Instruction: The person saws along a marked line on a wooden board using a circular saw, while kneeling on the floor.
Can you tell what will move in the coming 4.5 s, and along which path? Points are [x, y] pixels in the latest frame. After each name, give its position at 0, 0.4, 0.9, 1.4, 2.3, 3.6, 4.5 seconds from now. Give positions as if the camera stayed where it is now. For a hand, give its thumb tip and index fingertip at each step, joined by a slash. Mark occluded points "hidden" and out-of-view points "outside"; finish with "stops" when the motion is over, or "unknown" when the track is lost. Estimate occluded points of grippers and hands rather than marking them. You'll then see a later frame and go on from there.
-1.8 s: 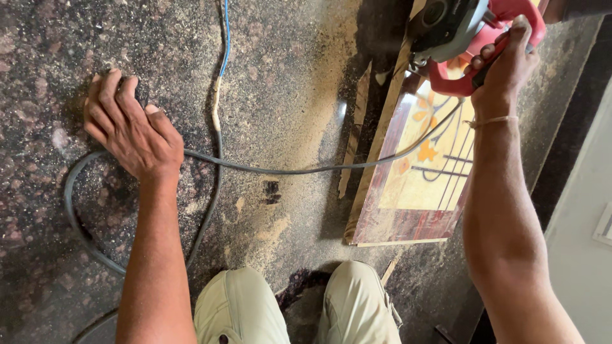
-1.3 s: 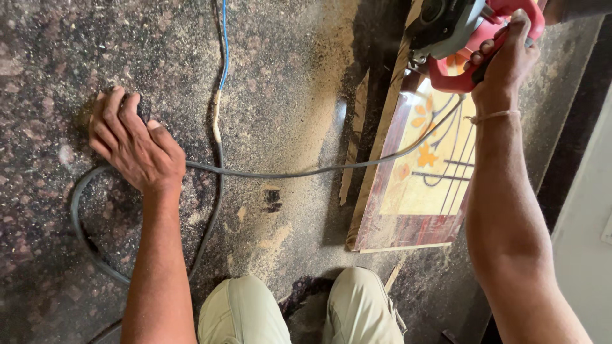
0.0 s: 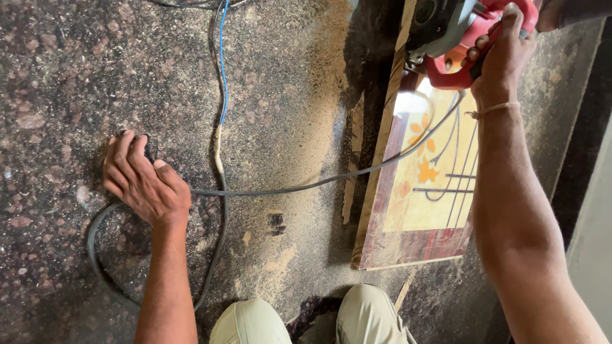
red and grey circular saw: [461, 31] [462, 26] [465, 21] [464, 11] outside outside outside
left hand: [152, 158]/[145, 137] [155, 158]/[148, 138] [162, 130]/[155, 115] [167, 62]/[162, 55] [171, 69]/[164, 65] [172, 68]/[166, 64] [281, 29]/[274, 22]
right hand: [514, 8]/[501, 27] outside/[501, 25] outside/[506, 12] outside outside outside outside

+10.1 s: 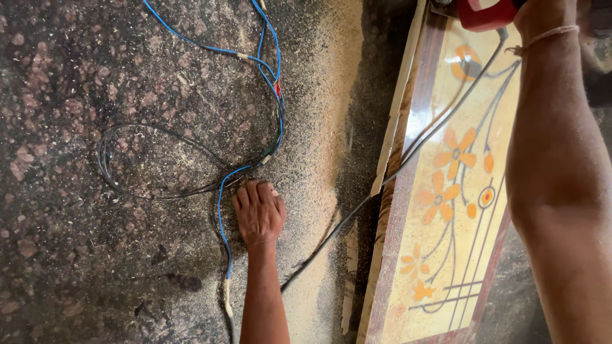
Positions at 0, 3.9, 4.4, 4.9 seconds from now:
left hand: [274, 192]/[267, 190] [276, 196]/[268, 193] [227, 288]/[245, 256] [176, 97]/[166, 91]

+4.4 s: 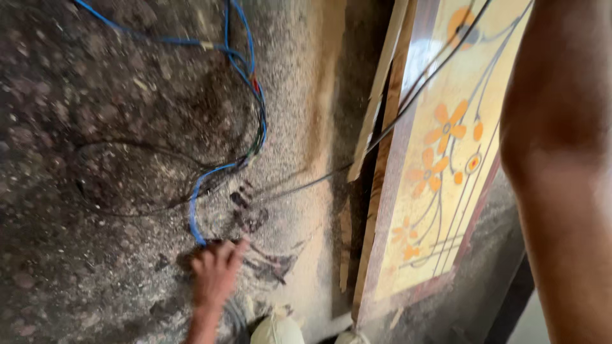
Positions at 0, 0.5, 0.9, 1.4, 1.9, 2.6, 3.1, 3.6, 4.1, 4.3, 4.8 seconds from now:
left hand: [229, 266]/[241, 235] [128, 101]/[115, 95] [124, 88]/[106, 89] [119, 89]/[104, 86] [127, 102]/[113, 98] [122, 101]/[113, 98] [126, 105]/[118, 104] [123, 105]/[115, 99] [123, 106]/[116, 101] [122, 106]/[114, 98] [119, 102]/[110, 94]

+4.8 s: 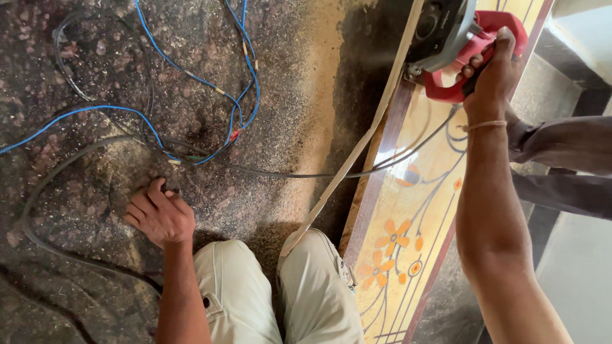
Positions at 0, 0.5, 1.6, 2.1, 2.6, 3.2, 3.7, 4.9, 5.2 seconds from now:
red and grey circular saw: [462, 43] [464, 33] [474, 9] outside outside outside outside outside outside
left hand: [164, 189]/[160, 181] [163, 190]/[160, 181] [164, 190]/[160, 181] [164, 190]/[161, 181] [164, 189]/[161, 181] [166, 191]/[162, 190] [168, 196]/[163, 194] [181, 183]/[181, 185] [223, 134]/[224, 137]
right hand: [507, 30]/[493, 49] [512, 19]/[496, 41] outside/[505, 16] outside outside outside outside outside outside

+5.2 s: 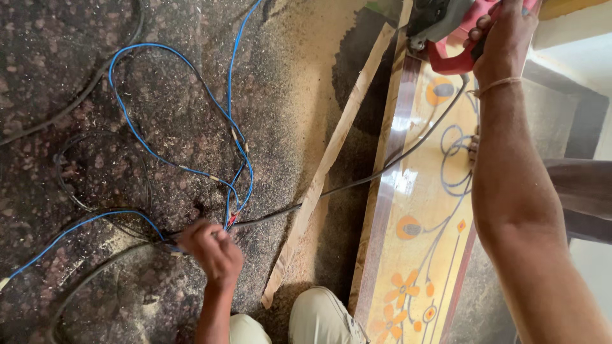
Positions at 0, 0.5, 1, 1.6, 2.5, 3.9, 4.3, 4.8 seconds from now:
red and grey circular saw: [463, 24] [463, 22] [466, 11] [463, 3] outside outside outside outside
left hand: [219, 228]/[220, 230] [261, 127]/[262, 123] [269, 80]/[266, 78] [270, 79]/[265, 76] [273, 63]/[266, 57] [273, 46]/[266, 41] [274, 41]/[265, 37] [274, 41]/[266, 36]
right hand: outside/[501, 15] outside/[502, 6] outside outside outside outside outside outside

